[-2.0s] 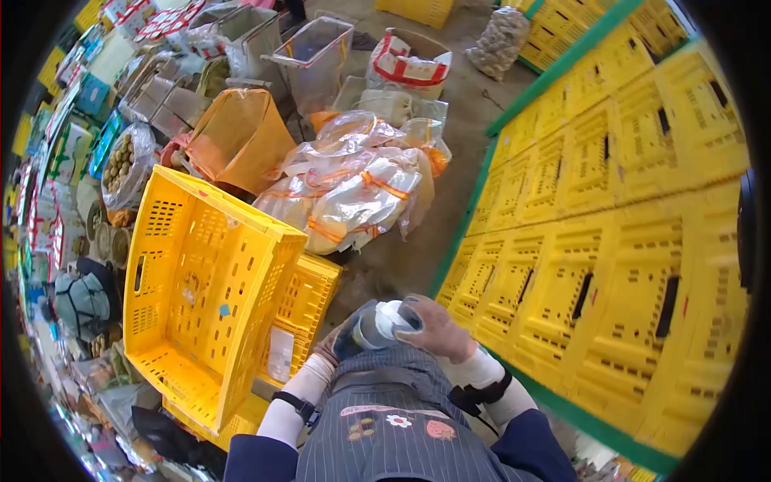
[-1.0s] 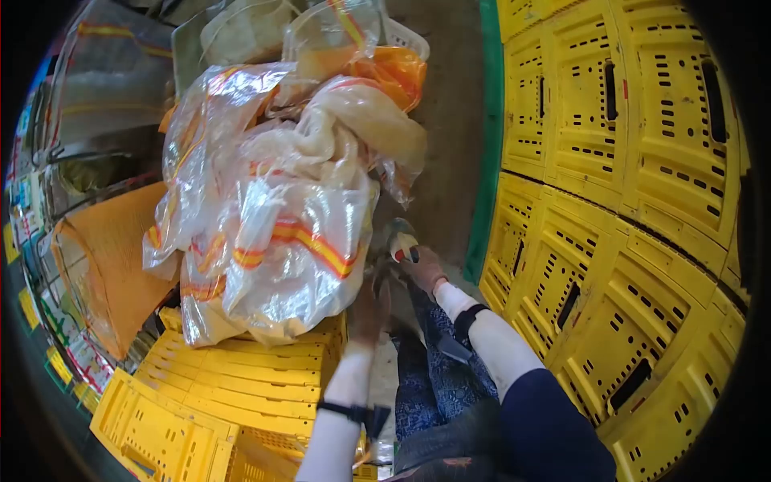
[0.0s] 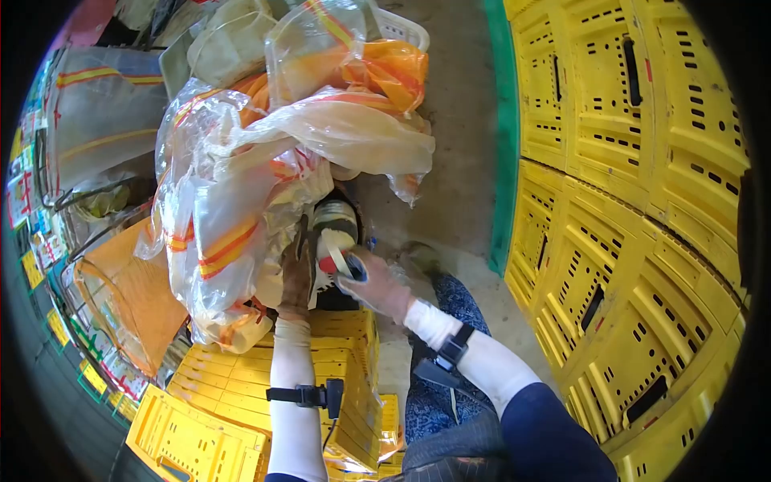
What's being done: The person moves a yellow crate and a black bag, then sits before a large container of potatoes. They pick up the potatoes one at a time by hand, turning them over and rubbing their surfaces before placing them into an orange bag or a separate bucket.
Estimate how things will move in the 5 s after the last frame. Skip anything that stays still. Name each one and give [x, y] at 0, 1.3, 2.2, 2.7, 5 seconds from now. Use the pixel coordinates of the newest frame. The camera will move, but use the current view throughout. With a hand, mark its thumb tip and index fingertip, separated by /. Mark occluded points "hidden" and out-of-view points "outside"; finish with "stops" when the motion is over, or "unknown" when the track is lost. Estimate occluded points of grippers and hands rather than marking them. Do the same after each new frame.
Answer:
clear plastic sacks with orange stripes: [235, 217] [220, 280] stops
yellow plastic crate: [199, 443] [199, 443] [199, 443] [199, 443] [218, 453]
left hand: [311, 242]/[303, 218] [346, 251]/[338, 234] [408, 401]/[406, 385] outside [278, 481]/[280, 480]
right hand: [336, 280]/[342, 253] [331, 219]/[329, 206] [416, 332]/[424, 316] [369, 461]/[367, 448] [216, 402]/[221, 398]

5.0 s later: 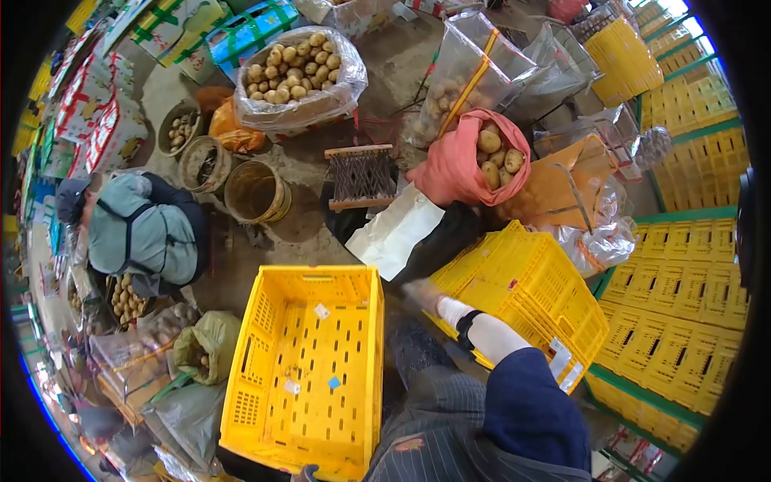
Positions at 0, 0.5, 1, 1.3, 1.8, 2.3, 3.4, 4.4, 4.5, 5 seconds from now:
yellow plastic crate: [308, 368] [306, 350] [304, 329] [287, 324] [222, 241] [196, 140] [255, 0] [266, 18] [265, 11] [266, 2]
black mesh liner bag: [440, 241] [447, 241] [454, 241] [502, 248] [494, 236] [376, 92] outside outside outside outside

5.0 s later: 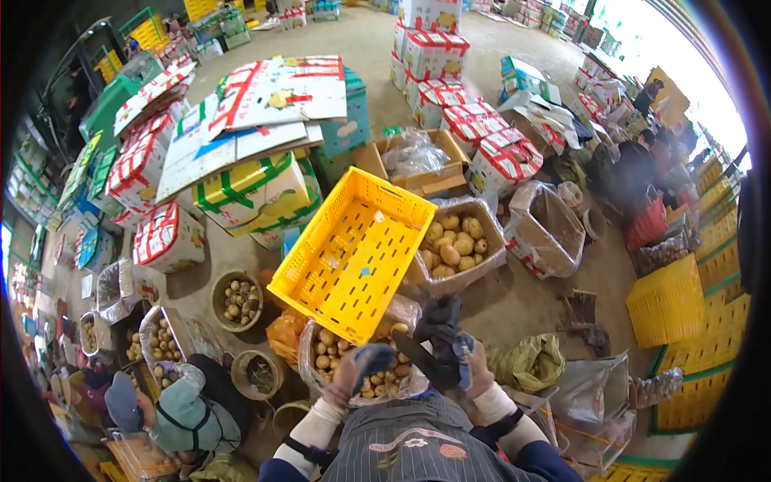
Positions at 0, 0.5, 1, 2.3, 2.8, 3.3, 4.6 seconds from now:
black mesh liner bag: [436, 341] [344, 344] [300, 337] [363, 276] [370, 285] [379, 228] [372, 236]
left hand: [375, 352]/[383, 346] [307, 345]/[315, 333] [273, 339]/[277, 329] [264, 246]/[253, 235] [342, 266]/[334, 260] [328, 155]/[325, 150] [344, 270]/[350, 262]
right hand: [451, 341]/[446, 343] [330, 364]/[325, 342] [297, 334]/[309, 319] [425, 273]/[436, 265] [431, 260]/[432, 258] [445, 222]/[448, 221] [378, 313]/[374, 301]

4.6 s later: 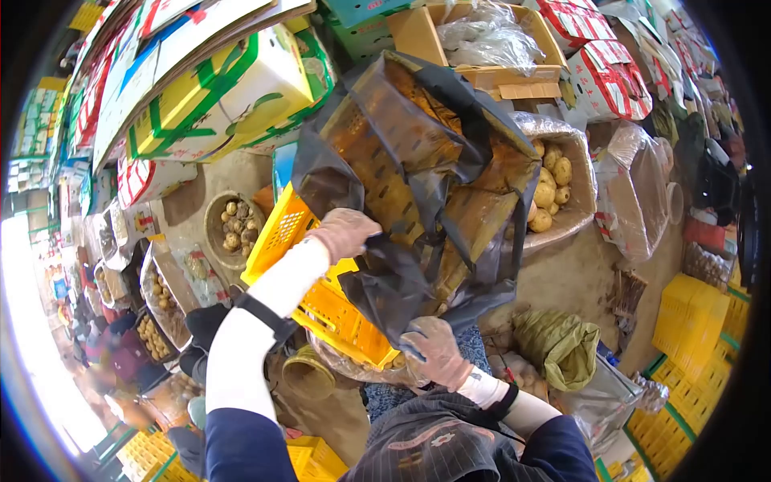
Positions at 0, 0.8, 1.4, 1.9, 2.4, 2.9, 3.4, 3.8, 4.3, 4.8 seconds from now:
yellow plastic crate: [385, 223] [385, 223] [390, 213] [395, 206] [398, 199] [411, 203] [421, 266] [547, 360] [570, 314] [549, 283]
black mesh liner bag: [416, 193] [374, 226] [388, 214] [394, 205] [397, 201] [406, 204] [415, 260] [544, 356] [569, 314] [548, 283]
left hand: [361, 249]/[373, 232] [244, 292]/[242, 279] [254, 279]/[259, 274] [339, 314]/[335, 301] [348, 296]/[336, 281] [301, 317]/[285, 308] [296, 371]/[293, 362] [396, 417]/[390, 409] [497, 356]/[492, 350] [487, 327]/[479, 317]
right hand: [408, 351]/[404, 336] [359, 386]/[347, 371] [370, 373]/[366, 363] [452, 256]/[445, 244] [408, 171]/[418, 152] [452, 260]/[481, 243] [473, 331]/[479, 321] [552, 408]/[553, 407] [581, 352]/[579, 351] [556, 322]/[554, 322]

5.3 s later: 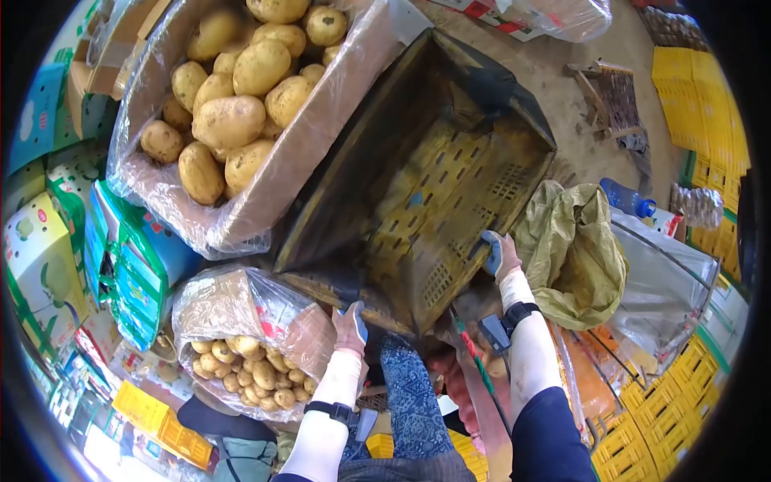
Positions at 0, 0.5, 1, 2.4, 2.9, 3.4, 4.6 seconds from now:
yellow plastic crate: [416, 187] [417, 187] [413, 206] stops
black mesh liner bag: [416, 187] [417, 187] [413, 206] stops
left hand: [360, 304]/[348, 295] [365, 276]/[352, 268] [369, 386]/[360, 358] [231, 410]/[220, 401] [244, 471]/[234, 466] [313, 418]/[319, 411] [239, 384]/[215, 379]
right hand: [484, 233]/[487, 226] [488, 223]/[496, 219] [387, 289]/[388, 259] [268, 383]/[253, 378] [303, 428]/[289, 422] [317, 424]/[300, 416] [320, 417]/[299, 411]

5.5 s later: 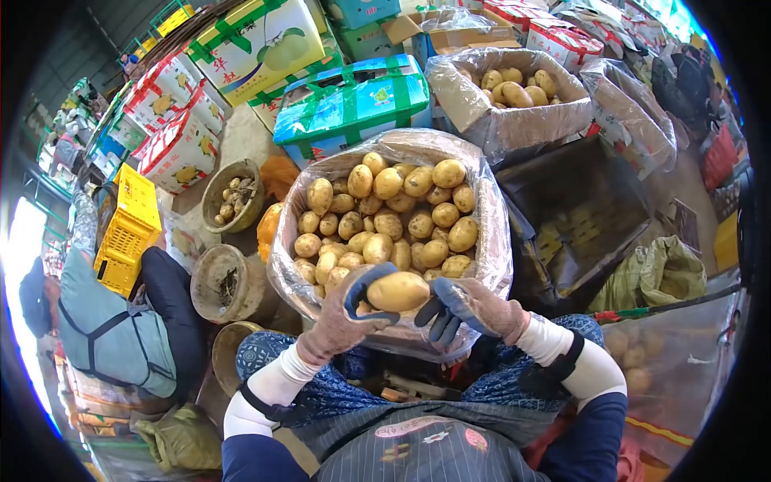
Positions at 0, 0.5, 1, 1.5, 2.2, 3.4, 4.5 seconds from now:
yellow potato: [398, 292] [424, 295] [432, 307] [573, 241] [586, 233] [586, 233] hidden
large oval yellow potato: [377, 249] [377, 249] [377, 249] [381, 248] [432, 289] [443, 301] hidden
left hand: [400, 324]/[386, 264] [419, 328]/[406, 272] [411, 325]/[412, 295] [385, 268]/[371, 232] [431, 317]/[422, 262] [439, 336]/[426, 275] [361, 225]/[346, 216]
right hand: [439, 293]/[418, 294] [433, 322]/[431, 271] [435, 332]/[425, 288] [568, 240]/[575, 238] [474, 283]/[447, 304] [458, 332]/[456, 271] [555, 236]/[562, 227]

